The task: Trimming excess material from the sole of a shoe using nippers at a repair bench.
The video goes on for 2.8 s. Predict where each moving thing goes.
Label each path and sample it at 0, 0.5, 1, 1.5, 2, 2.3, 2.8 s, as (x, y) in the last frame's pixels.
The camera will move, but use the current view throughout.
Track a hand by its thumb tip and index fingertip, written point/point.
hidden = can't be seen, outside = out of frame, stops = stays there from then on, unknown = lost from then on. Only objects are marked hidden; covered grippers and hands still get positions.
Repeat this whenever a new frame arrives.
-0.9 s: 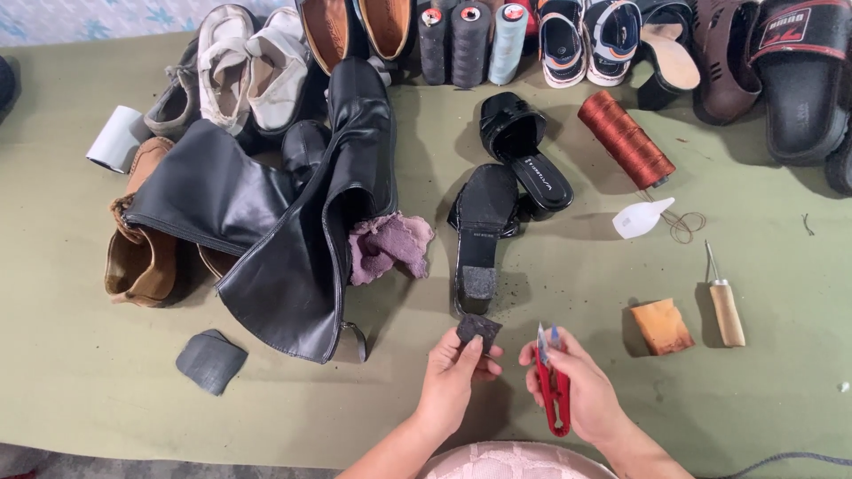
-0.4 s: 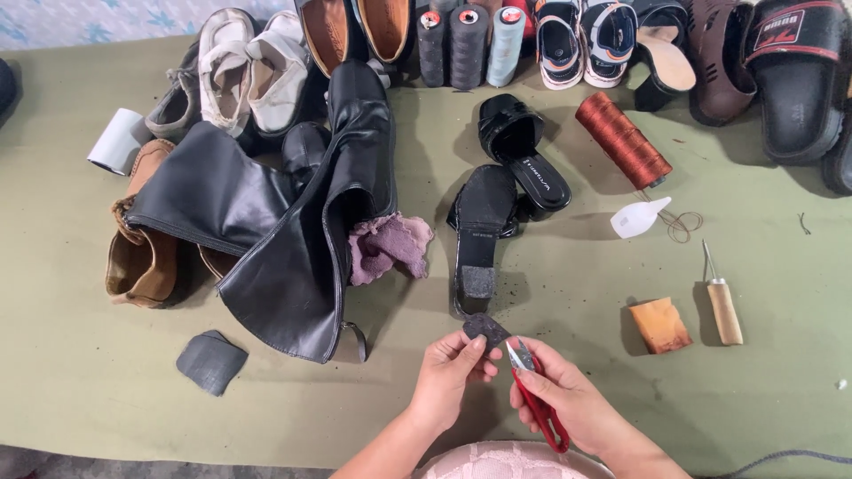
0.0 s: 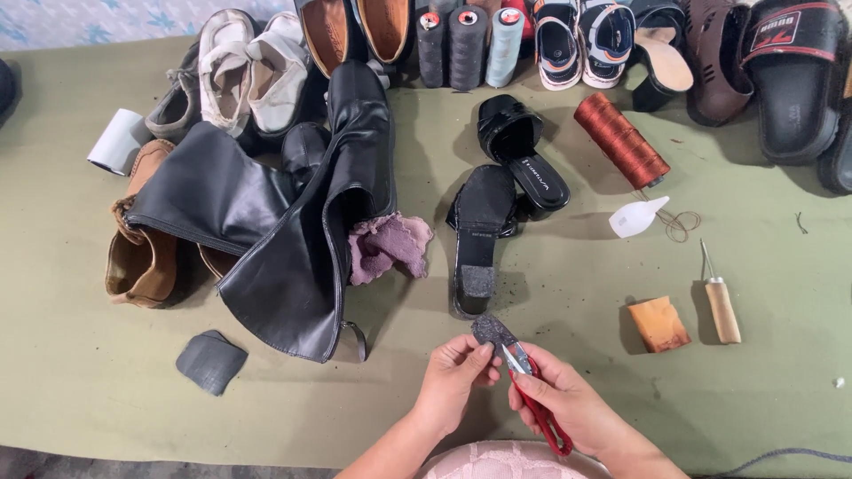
red-handled thread nippers: (537, 397) (534, 401) (556, 391) (541, 395) (532, 403) (539, 405) (600, 380)
small black rubber heel piece: (493, 333) (500, 340) (491, 349) (480, 336) (496, 347) (499, 353) (463, 349)
left hand: (489, 346)/(488, 359) (496, 357)/(492, 370) (480, 365)/(471, 377) (482, 357)/(476, 369) (496, 366)/(494, 378) (496, 373)/(488, 386) (462, 369)/(459, 381)
right hand: (519, 375)/(502, 355) (512, 380)/(504, 375) (543, 371)/(531, 345) (522, 383)/(507, 346) (509, 387)/(498, 377) (517, 387)/(502, 372) (582, 356)/(564, 324)

